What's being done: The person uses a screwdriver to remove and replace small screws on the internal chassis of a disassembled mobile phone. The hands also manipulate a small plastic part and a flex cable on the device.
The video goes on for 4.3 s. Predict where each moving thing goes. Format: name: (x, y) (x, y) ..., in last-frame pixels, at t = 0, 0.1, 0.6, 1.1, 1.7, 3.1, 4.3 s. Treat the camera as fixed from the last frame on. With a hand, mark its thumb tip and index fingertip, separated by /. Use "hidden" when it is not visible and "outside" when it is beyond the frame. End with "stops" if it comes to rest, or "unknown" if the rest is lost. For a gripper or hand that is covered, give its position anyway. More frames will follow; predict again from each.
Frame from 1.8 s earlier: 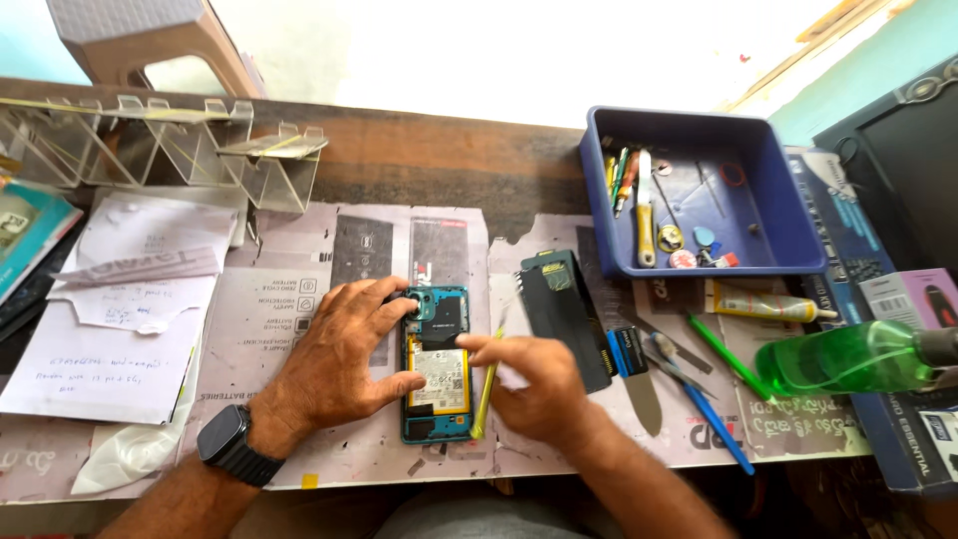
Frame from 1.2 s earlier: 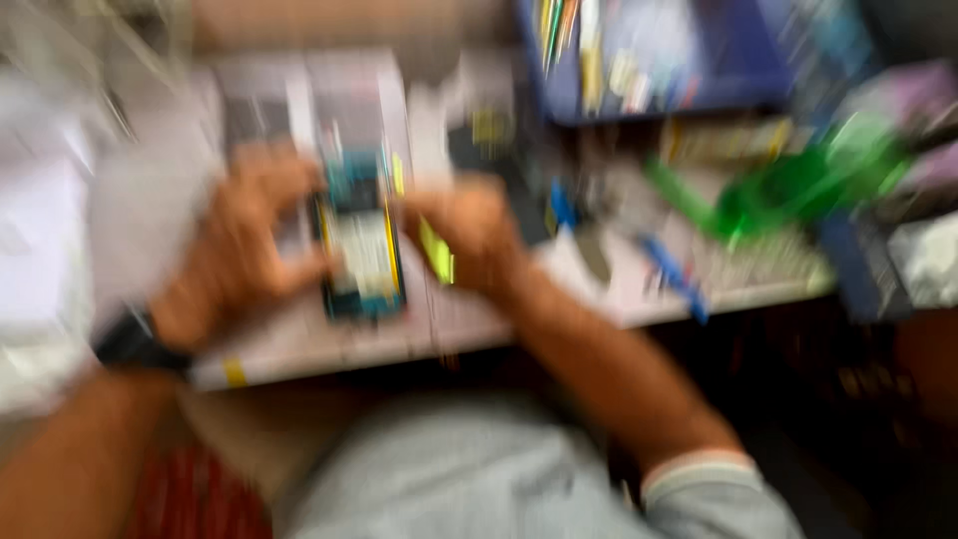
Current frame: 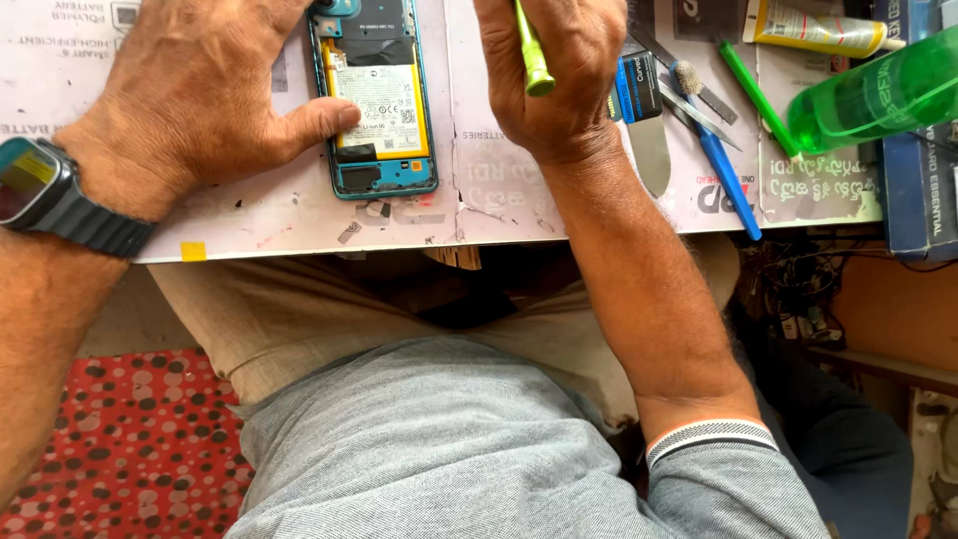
opened teal smartphone: (376, 87) (376, 87) (376, 87) (376, 87) (376, 87) (351, 77) (341, 91)
lime green precision screwdriver: (527, 33) (533, 33) (505, 9) (503, 1) (484, 15) outside outside
left hand: (347, 120)/(313, 11) (352, 119)/(315, 1) (349, 128)/outside (345, 137)/(300, 12) (328, 125)/outside (366, 117)/outside (316, 116)/outside
right hand: outside outside outside outside (450, 37)/outside outside outside

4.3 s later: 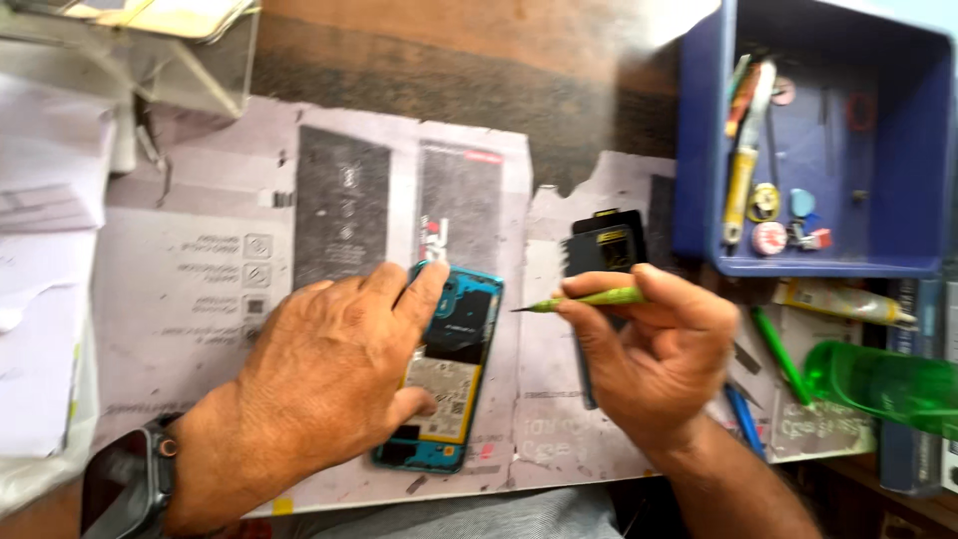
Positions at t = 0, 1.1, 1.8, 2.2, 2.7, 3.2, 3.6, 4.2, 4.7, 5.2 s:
opened teal smartphone: (442, 368) (453, 383) (449, 387) (449, 386) (448, 386) (446, 389) (448, 385) (450, 378) (457, 376) (459, 375)
lime green precision screwdriver: (587, 299) (582, 305) (551, 308) (544, 299) (546, 301) (553, 307) (555, 312) (601, 328) (566, 405) (536, 355)
left hand: (422, 408)/(430, 269) (435, 423)/(435, 268) (435, 430)/(440, 270) (436, 429)/(443, 270) (434, 427)/(438, 267) (435, 430)/(433, 273) (433, 426)/(429, 271) (435, 415)/(433, 265) (439, 414)/(441, 262) (422, 441)/(446, 258)
right hand: (572, 313)/(648, 274) (564, 314)/(592, 275) (538, 331)/(572, 314) (549, 321)/(566, 301) (530, 327)/(552, 311) (533, 324)/(563, 302) (538, 332)/(567, 303) (608, 294)/(647, 240) (544, 340)/(549, 305) (518, 390)/(523, 277)

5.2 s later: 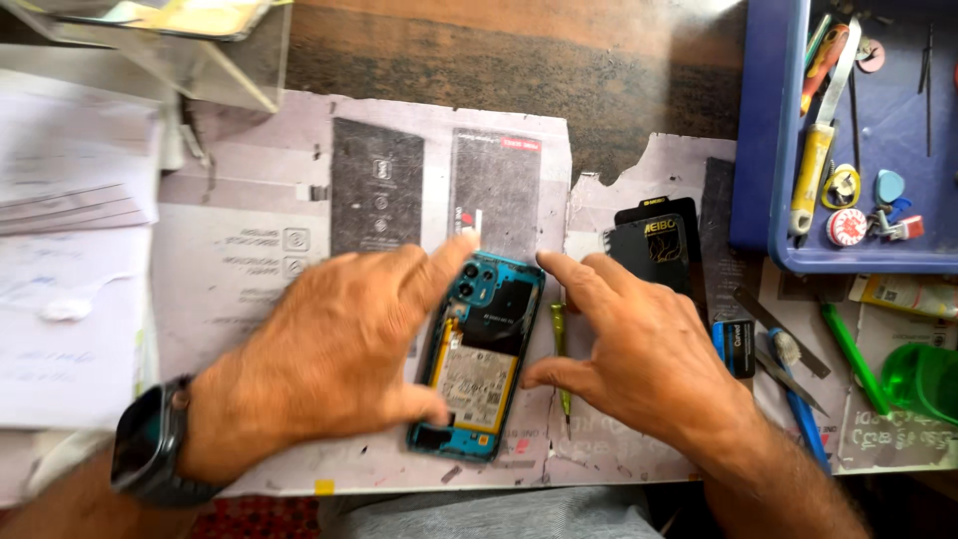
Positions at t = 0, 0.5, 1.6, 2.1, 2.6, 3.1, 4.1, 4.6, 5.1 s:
opened teal smartphone: (476, 358) (501, 349) (437, 400) (437, 396) (437, 392) (433, 392) (432, 407) stops
left hand: (434, 423)/(464, 240) (439, 460)/(442, 297) (429, 413)/(441, 370) (428, 412)/(439, 376) (424, 408)/(435, 360) (416, 411)/(433, 367) (411, 422)/(423, 383) (415, 420)/(427, 383) (415, 419)/(428, 374)
right hand: (533, 379)/(544, 262) (531, 345)/(561, 265) (508, 360)/(477, 311) (506, 359)/(469, 316) (508, 350)/(469, 311) (512, 356)/(470, 321) (512, 360)/(468, 331) stops

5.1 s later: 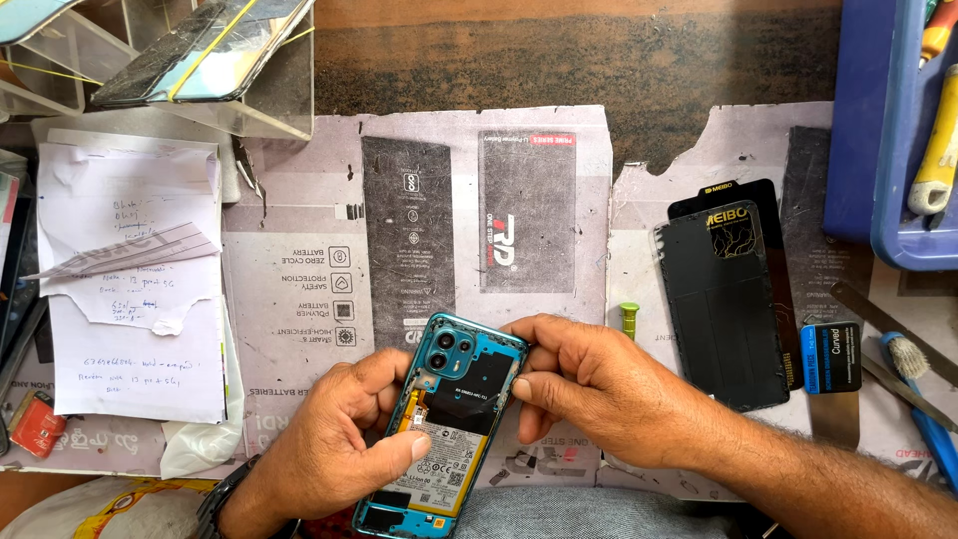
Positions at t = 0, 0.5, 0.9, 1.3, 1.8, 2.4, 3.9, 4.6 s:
opened teal smartphone: (442, 428) (441, 416) (462, 390) (464, 395) (477, 341) (481, 341) (477, 351) (474, 349)
lime green precision screwdriver: (629, 322) (629, 323) (630, 324) (654, 359) (670, 389) (673, 359) (558, 471) (546, 442)
left hand: (423, 442)/(443, 392) (439, 431)/(453, 381) (464, 400)/(427, 372) (466, 395)/(433, 350) (459, 354)/(424, 332) (464, 357)/(428, 313) (456, 369)/(431, 319) (453, 365)/(426, 315)
right hand: (520, 383)/(484, 349) (579, 366)/(580, 309) (617, 358)/(620, 310) (629, 369)/(665, 298) (633, 397)/(697, 352) (639, 385)/(686, 334) outside outside/(461, 516)

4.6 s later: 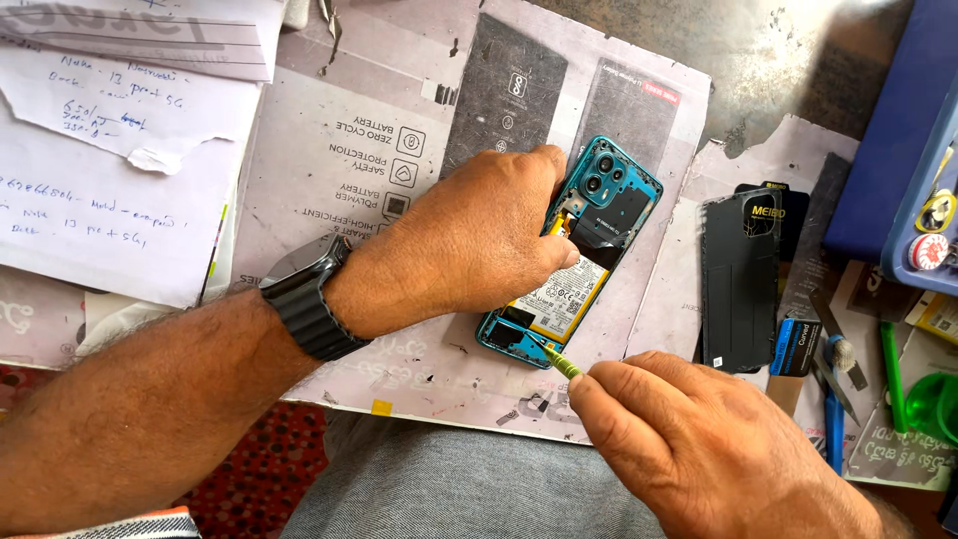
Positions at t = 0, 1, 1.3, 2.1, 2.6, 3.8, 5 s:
opened teal smartphone: (570, 253) (561, 247) (559, 250) (530, 236) (530, 236) (559, 290) (585, 281)
lime green precision screwdriver: (570, 370) (747, 312) (787, 328) (775, 328) stops
orange and yellow screwdriver: outside outside outside outside outside (797, 304) (682, 417)
left hand: (573, 254)/(546, 203) (579, 240)/(555, 176) (560, 242)/(546, 98) (500, 217)/(495, 105) (521, 223)/(521, 93) (565, 300)/(588, 154) (559, 283)/(599, 152)
right hand: (610, 452)/(584, 384) (735, 339)/(773, 357) (779, 343)/(812, 346) (800, 366)/(830, 370) outside (878, 320)/(886, 282) (664, 411)/(759, 396)

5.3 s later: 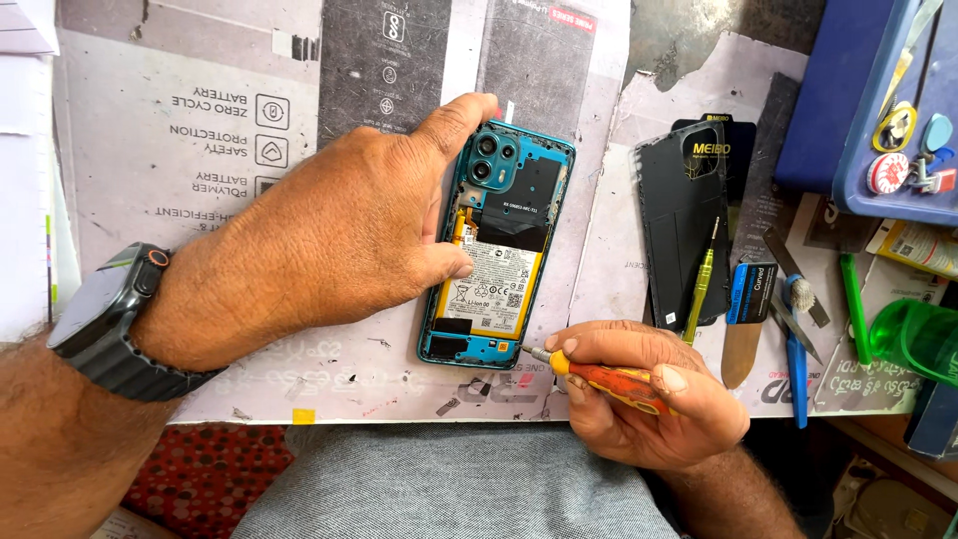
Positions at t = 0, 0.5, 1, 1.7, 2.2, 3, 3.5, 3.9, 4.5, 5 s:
opened teal smartphone: (497, 246) (496, 248) (508, 245) (511, 175) (494, 198) (496, 203) (501, 195) stops
orange and yellow screwdriver: (602, 379) (587, 391) (551, 401) (553, 360) (563, 366) (566, 348) (570, 348) (558, 348) (564, 337) (570, 343)
left hand: (455, 257)/(475, 95) (454, 259)/(476, 99) (457, 391)/(510, 261) (478, 300)/(493, 199) (473, 277)/(502, 139) (475, 277)/(506, 152) (490, 269)/(501, 156) (493, 275)/(497, 151) (491, 275)/(500, 151) (492, 279)/(508, 151)
right hand: (577, 380)/(654, 358) (561, 383)/(617, 380) (534, 436)/(570, 422) (529, 381)/(598, 392) (553, 392)/(611, 392) (574, 385)/(630, 369) (542, 366)/(578, 346) (540, 374)/(567, 353) (561, 374)/(568, 314) (564, 389)/(569, 328)

